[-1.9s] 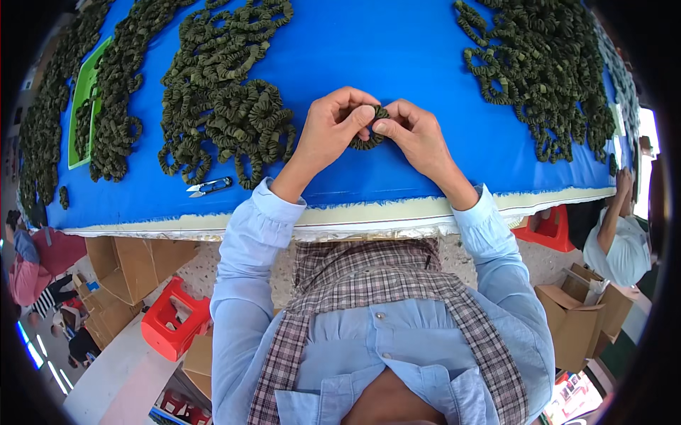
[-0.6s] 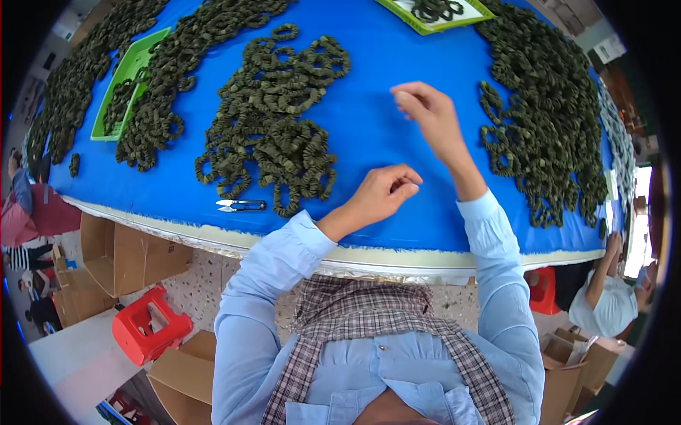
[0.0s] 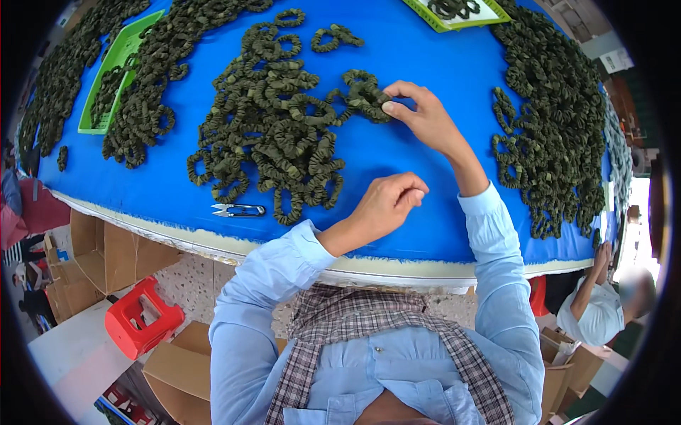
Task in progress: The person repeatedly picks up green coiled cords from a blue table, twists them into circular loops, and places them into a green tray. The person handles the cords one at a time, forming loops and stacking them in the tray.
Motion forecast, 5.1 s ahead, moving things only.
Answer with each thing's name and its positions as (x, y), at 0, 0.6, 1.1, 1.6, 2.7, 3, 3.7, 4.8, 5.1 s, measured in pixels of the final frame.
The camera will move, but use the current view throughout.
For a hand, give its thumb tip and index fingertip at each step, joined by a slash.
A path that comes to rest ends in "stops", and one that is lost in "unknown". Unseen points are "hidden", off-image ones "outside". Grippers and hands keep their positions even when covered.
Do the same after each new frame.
dark green coiled loop: (375, 105) (404, 162) (410, 177) (406, 182) (422, 193) (419, 192) stops
left hand: (419, 193)/(422, 190) (397, 157)/(401, 149) (396, 159)/(404, 162) (402, 166)/(405, 170) (404, 180)/(402, 183) (407, 181)/(404, 164) (415, 182)/(410, 186) (404, 172)/(400, 186) (396, 168)/(394, 181)
right hand: (386, 106)/(385, 97) (414, 181)/(413, 174) (428, 172)/(417, 169) (424, 175)/(421, 159) (446, 173)/(437, 165) (409, 196)/(411, 182) (421, 190)/(422, 181) (415, 195)/(417, 179) (421, 190)/(423, 183)

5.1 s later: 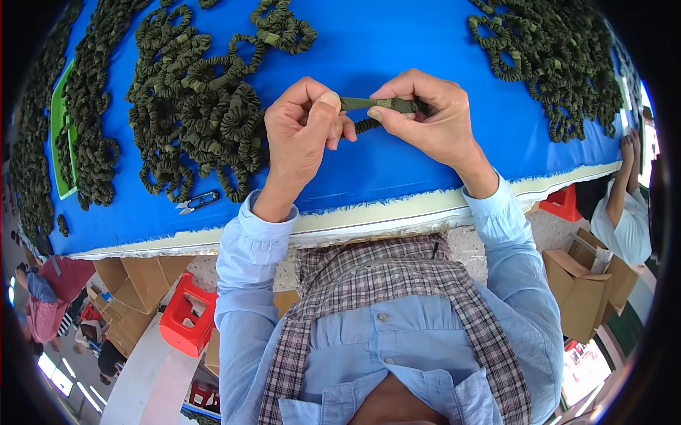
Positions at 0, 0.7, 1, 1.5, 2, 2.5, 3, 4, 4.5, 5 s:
dark green coiled loop: (372, 112) (369, 111) (366, 110) (364, 111) (343, 88) (341, 109) (362, 82) (426, 37) (521, 32) hidden
left hand: (331, 95)/(334, 112) (327, 92)/(330, 108) (325, 90)/(328, 106) (332, 88)/(337, 103) (324, 80)/(332, 67) (333, 78)/(329, 73) (358, 91)/(349, 70) (352, 88)/(350, 69) (355, 92)/(360, 80) (353, 88)/(358, 79)
right hand: (378, 110)/(380, 101) (376, 111)/(378, 93) (375, 111)/(371, 93) (375, 106)/(368, 86) (369, 93)/(376, 94) (368, 122)/(379, 127) (388, 87)/(385, 81) (455, 51)/(446, 47) (523, 45)/(539, 41) outside

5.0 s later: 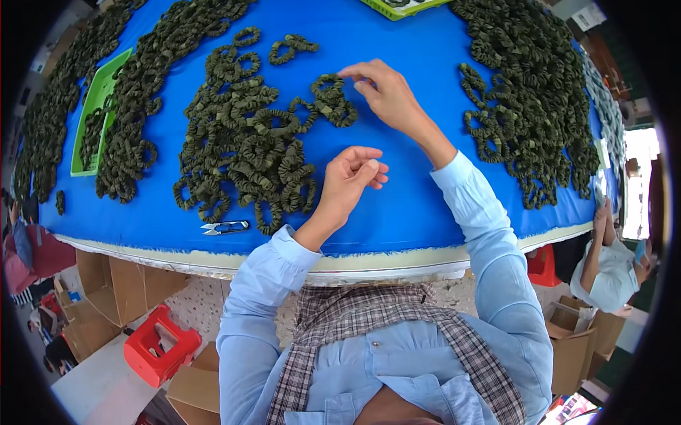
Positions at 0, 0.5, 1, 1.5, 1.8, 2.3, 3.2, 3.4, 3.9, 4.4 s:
dark green coiled loop: (328, 88) (367, 134) (382, 160) (386, 160) (387, 160) (390, 172) (388, 179) (386, 180) (396, 177) (394, 176)
left hand: (378, 161)/(380, 155) (336, 138)/(351, 129) (365, 151)/(368, 141) (365, 153)/(371, 143) (365, 155)/(371, 142) (372, 158)/(379, 149) (377, 160)/(384, 162) (375, 159)/(381, 162) (380, 164)/(381, 163) (382, 164)/(384, 169)
right hand: (357, 86)/(347, 79) (399, 141)/(380, 136) (404, 163)/(403, 144) (406, 158)/(402, 140) (409, 156)/(403, 140) (407, 157)/(397, 145) (404, 158)/(395, 158) (399, 162)/(390, 162) (420, 149)/(408, 157) (416, 149)/(405, 158)

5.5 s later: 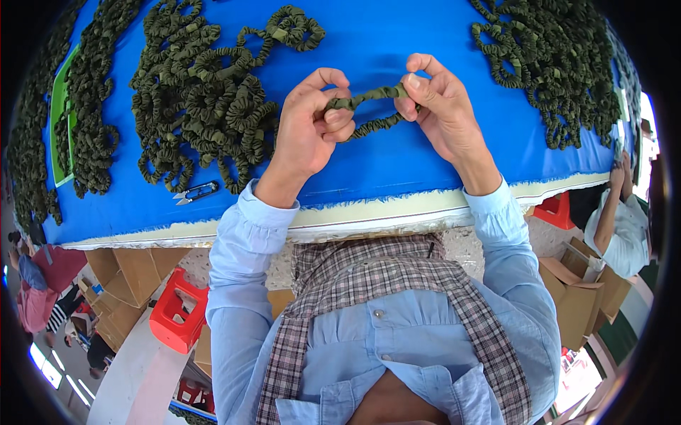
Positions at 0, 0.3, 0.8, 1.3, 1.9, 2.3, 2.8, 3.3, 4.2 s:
left hand: (336, 89)/(346, 84) (394, 119)/(384, 99) (382, 121)/(376, 105) (380, 107)/(373, 97) (381, 113)/(376, 104) (380, 114)/(372, 100) (382, 114)/(379, 96) (365, 111)/(356, 106) (371, 112)/(358, 108)
right hand: (413, 78)/(407, 71) (386, 97)/(383, 81) (409, 96)/(406, 87) (403, 100)/(406, 103) (396, 103)/(402, 107) (392, 109)/(396, 112) (411, 94)/(426, 104) (415, 89)/(409, 103) (393, 104)/(387, 100)

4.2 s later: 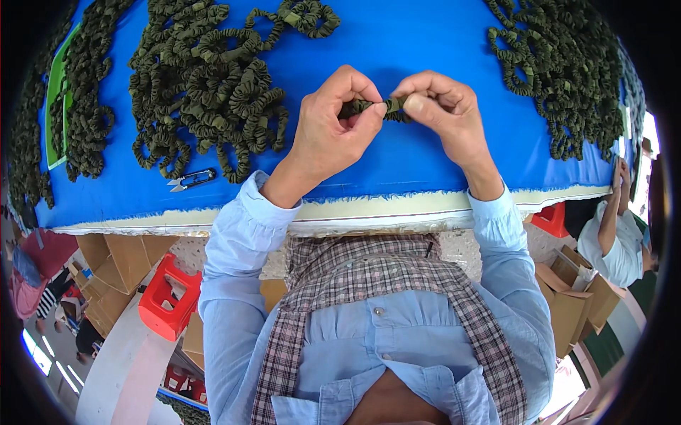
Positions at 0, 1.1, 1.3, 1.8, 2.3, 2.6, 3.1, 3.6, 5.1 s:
left hand: (381, 107)/(369, 102) (389, 108)/(382, 91) (380, 112)/(382, 87) (392, 111)/(390, 94) (366, 105)/(377, 89) (370, 112)/(384, 85) (389, 116)/(387, 103) (390, 117)/(384, 100) (400, 122)/(396, 93)
right hand: (406, 101)/(400, 96) (424, 85)/(423, 88) (404, 101)/(399, 98) (412, 91)/(414, 96) (430, 85)/(427, 89) (403, 109)/(399, 113) (408, 103)/(406, 113) (398, 106)/(395, 114) (395, 109)/(394, 97)

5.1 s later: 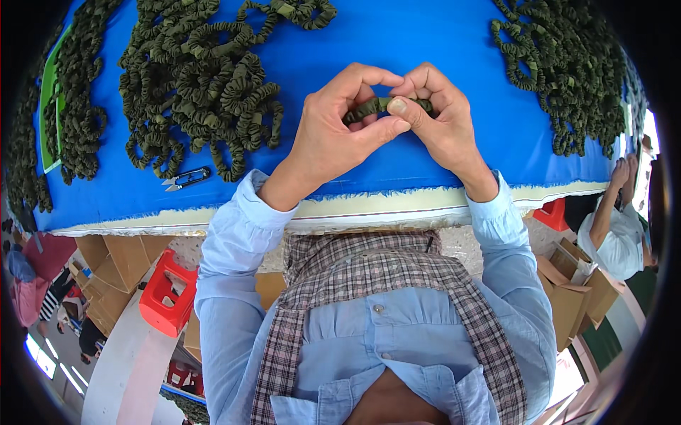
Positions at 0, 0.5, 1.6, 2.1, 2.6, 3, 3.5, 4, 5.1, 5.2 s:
dark green coiled loop: (383, 108) (375, 108) (403, 84) (513, 47) stops
dark green coiled loop: (313, 12) (313, 12) (313, 12) (309, 6) (349, 55) (363, 64) (370, 71) (375, 76) (390, 107) (388, 103)
left hand: (400, 116)/(396, 86) (391, 108)/(386, 98) (375, 80)/(377, 72) (338, 61)/(339, 51) (333, 56)/(339, 40) (343, 62)/(346, 48) (351, 68)/(357, 55) (356, 73)/(360, 51) (379, 104)/(385, 92) (364, 96)/(373, 89)
right hand: (395, 103)/(394, 91) (406, 91)/(405, 74) (422, 61)/(420, 55) (319, 19)/(318, 2) (373, 93)/(367, 68) (384, 98)/(390, 66) (402, 79)/(401, 48) (402, 79)/(401, 51) (396, 118)/(394, 103) (414, 102)/(413, 94)

